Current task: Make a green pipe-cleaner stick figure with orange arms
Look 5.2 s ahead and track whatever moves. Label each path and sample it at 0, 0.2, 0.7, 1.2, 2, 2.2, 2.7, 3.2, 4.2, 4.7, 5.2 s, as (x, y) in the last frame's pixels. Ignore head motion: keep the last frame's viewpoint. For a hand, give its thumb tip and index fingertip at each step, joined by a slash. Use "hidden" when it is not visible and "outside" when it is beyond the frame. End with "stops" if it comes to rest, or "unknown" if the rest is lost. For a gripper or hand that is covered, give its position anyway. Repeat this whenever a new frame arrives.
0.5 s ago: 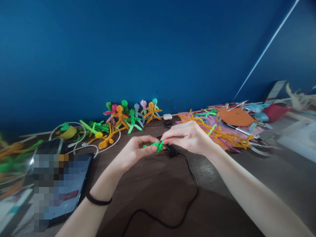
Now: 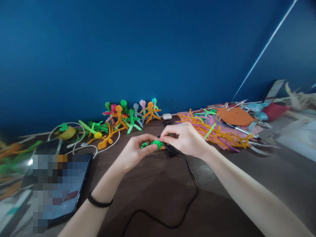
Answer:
green pipe-cleaner figure: (152, 144) (152, 143) (151, 141) (151, 140) (151, 137) (151, 137) (149, 136) (153, 135) (148, 136) (149, 137) (148, 139)
left hand: (159, 146)/(159, 144) (159, 144)/(159, 142) (158, 142)/(158, 142) (158, 140)/(157, 138) (156, 138)/(156, 133) (155, 138)/(155, 135) (155, 138)/(154, 134) (155, 137)/(155, 135) (152, 136)/(151, 134) (151, 134)/(150, 133) (151, 134)/(149, 133)
right hand: (161, 139)/(162, 142) (161, 138)/(164, 141) (161, 137)/(161, 142) (161, 136)/(163, 141) (161, 137)/(160, 141) (161, 138)/(159, 141) (157, 137)/(158, 139) (158, 137)/(160, 141) (158, 140)/(154, 138) (159, 139)/(158, 142) (160, 139)/(157, 143)

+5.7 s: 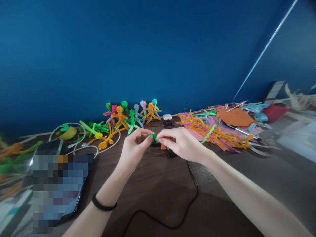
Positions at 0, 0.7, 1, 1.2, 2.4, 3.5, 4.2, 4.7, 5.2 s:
green pipe-cleaner figure: (152, 137) (153, 140) (154, 139) (155, 141) (151, 140) (154, 148) (148, 146) (140, 142) (141, 144)
black hot glue gun: (168, 149) (168, 149) (168, 149) (168, 149) (168, 149) (168, 149) (162, 142) (161, 141) (161, 121)
left hand: (154, 137)/(153, 136) (157, 141)/(156, 141) (158, 141)/(156, 141) (160, 142)/(159, 143) (156, 143)/(157, 139) (156, 137)/(154, 136) (145, 130)/(142, 130) (137, 127)/(133, 127) (135, 127)/(131, 127)
right hand: (161, 140)/(158, 146) (161, 135)/(166, 143) (161, 135)/(168, 144) (161, 137)/(165, 144) (161, 135)/(171, 144) (160, 133)/(161, 136) (162, 140)/(167, 140) (161, 148)/(169, 142) (162, 131)/(169, 125)

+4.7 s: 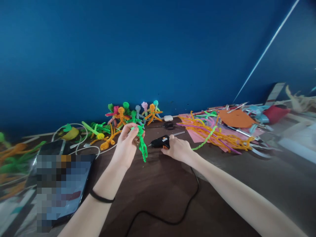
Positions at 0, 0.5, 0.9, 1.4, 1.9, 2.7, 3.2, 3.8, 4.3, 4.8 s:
black hot glue gun: (162, 142) (163, 122) (163, 122) (163, 121) (163, 121) (162, 122) (162, 122) (162, 122) (163, 122) (168, 125)
right hand: (163, 148)/(170, 143) (164, 132)/(170, 126) (163, 134)/(171, 127) (164, 134)/(171, 127) (164, 134)/(170, 127) (164, 134)/(171, 128) (164, 135)/(171, 128) (164, 134)/(170, 128) (164, 135)/(172, 127) (166, 134)/(175, 130)

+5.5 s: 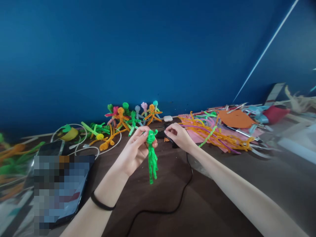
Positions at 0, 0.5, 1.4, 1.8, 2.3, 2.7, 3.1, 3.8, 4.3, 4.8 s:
green pipe-cleaner figure: (152, 156) (154, 162) (159, 164) (157, 163) (155, 162) (154, 161) (153, 161) (151, 158) stops
left hand: (149, 133)/(148, 133) (154, 137)/(155, 138) (161, 143)/(161, 143) (162, 142)/(161, 144) (162, 142)/(159, 143) (161, 141)/(158, 144) (161, 141)/(158, 144) (157, 138)/(153, 140) stops
right hand: (166, 132)/(167, 134) (166, 138)/(165, 139) (166, 146)/(168, 143) (165, 147)/(168, 143) (164, 146)/(168, 143) (163, 146)/(168, 143) (163, 145)/(167, 142) (161, 141)/(163, 140) stops

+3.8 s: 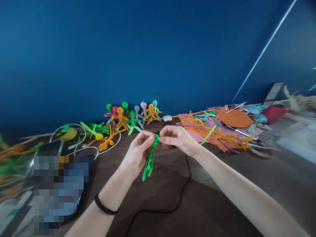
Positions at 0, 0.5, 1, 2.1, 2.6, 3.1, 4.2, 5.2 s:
right hand: (160, 141)/(162, 140) (160, 141)/(161, 141) (159, 141)/(161, 141) (157, 143)/(161, 141) (158, 142)/(162, 141) (159, 141)/(170, 140) (158, 140)/(174, 140) (161, 136)/(161, 136)

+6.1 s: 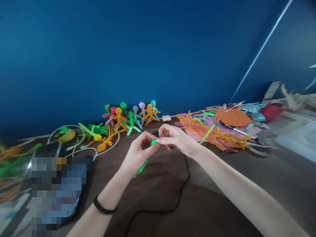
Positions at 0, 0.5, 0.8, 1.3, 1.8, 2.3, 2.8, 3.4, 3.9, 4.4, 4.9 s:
green pipe-cleaner figure: (146, 159) (144, 159) (144, 157) (144, 159) (147, 159) (148, 157) (154, 158) (147, 144) (136, 137) stops
left hand: (162, 144)/(157, 143) (156, 143)/(154, 142) (153, 141)/(151, 141) (152, 139)/(150, 140) (151, 137)/(151, 137) (151, 135)/(157, 139) (159, 145)/(160, 151) (147, 135)/(148, 139) (138, 132)/(137, 137) (138, 133)/(138, 138) (139, 138)/(139, 139)
right hand: (156, 142)/(162, 137) (161, 137)/(158, 132) (168, 137)/(170, 138) (157, 135)/(158, 136) (175, 115)/(176, 123) (158, 136)/(154, 134) (159, 133)/(156, 132) (145, 148)/(145, 154) (142, 155)/(147, 166) (143, 164)/(147, 167) (148, 166)/(148, 168)

